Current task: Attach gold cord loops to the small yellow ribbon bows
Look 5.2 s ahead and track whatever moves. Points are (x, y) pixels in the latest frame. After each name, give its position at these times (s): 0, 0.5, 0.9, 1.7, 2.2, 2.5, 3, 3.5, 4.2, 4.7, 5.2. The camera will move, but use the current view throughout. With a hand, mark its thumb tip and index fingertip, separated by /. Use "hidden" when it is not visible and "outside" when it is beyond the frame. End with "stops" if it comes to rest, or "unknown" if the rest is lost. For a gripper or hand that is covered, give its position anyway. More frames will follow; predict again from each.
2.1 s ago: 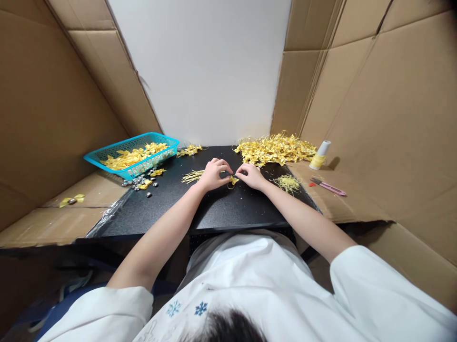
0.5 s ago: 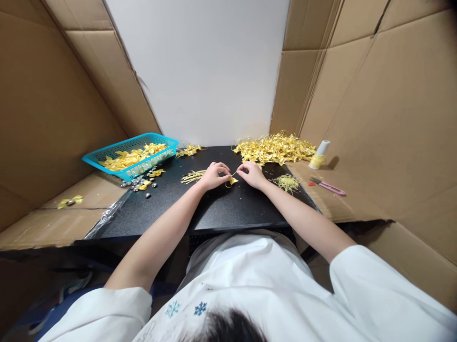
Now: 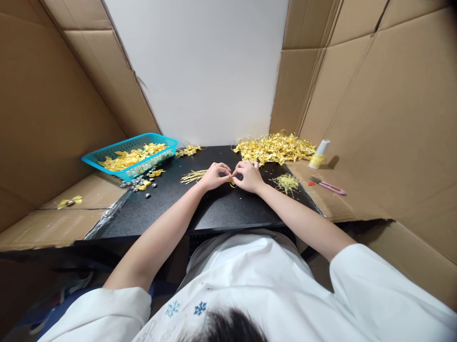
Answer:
small yellow ribbon bow with gold cord: (233, 181) (233, 182) (233, 184) (235, 181) (235, 183) (236, 190) (240, 213) stops
left hand: (232, 177)/(230, 179) (232, 177)/(230, 179) (232, 176)/(231, 180) (231, 175)/(231, 176) (232, 179)/(232, 180) (231, 190)/(233, 191) (236, 208)/(236, 208) (237, 207)/(237, 210) (234, 207)/(234, 210) (237, 207)/(236, 210) (233, 206)/(234, 210)
right hand: (232, 178)/(233, 179) (234, 175)/(236, 178) (234, 175)/(236, 178) (234, 175)/(236, 179) (235, 176)/(236, 180) (236, 187)/(237, 190) (240, 205)/(241, 209) stops

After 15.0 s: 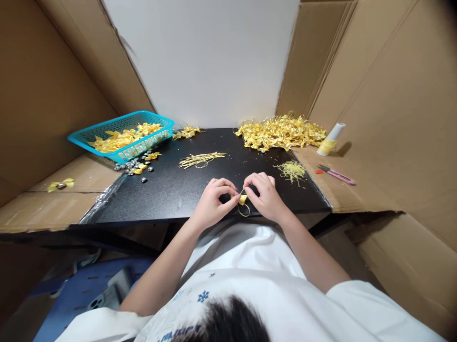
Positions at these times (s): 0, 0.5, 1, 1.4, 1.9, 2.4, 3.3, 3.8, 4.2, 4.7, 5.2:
small yellow ribbon bow with gold cord: (242, 199) (240, 199) (236, 201) (236, 202) (237, 197) (236, 201) (240, 169) (237, 172) (241, 175) (239, 172) (234, 162)
left hand: (240, 196)/(239, 200) (239, 198)/(240, 196) (239, 200)/(239, 202) (240, 200)/(239, 203) (241, 185)/(239, 196) (242, 192)/(238, 201) (237, 157)/(245, 167) (242, 163)/(241, 163) (245, 169)/(243, 166) (244, 164)/(241, 163) (238, 157)/(230, 151)
right hand: (246, 187)/(245, 191) (246, 187)/(245, 191) (250, 184)/(248, 187) (250, 184)/(247, 187) (252, 183)/(248, 187) (252, 176)/(247, 177) (249, 150)/(245, 154) (246, 154)/(243, 158) (245, 155)/(242, 159) (243, 158)/(240, 162) (242, 163)/(239, 166)

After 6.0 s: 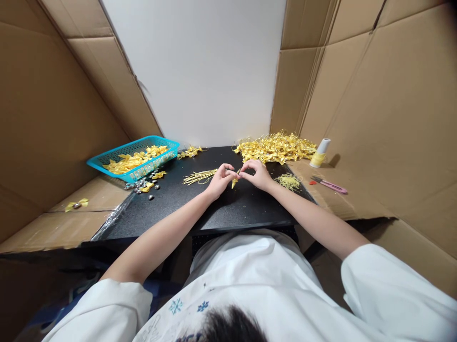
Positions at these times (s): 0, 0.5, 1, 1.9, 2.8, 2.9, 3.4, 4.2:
left hand: (238, 175)/(232, 170) (239, 178)/(235, 174) (240, 178)/(237, 176) (237, 179)/(238, 177) (239, 180)/(238, 182) stops

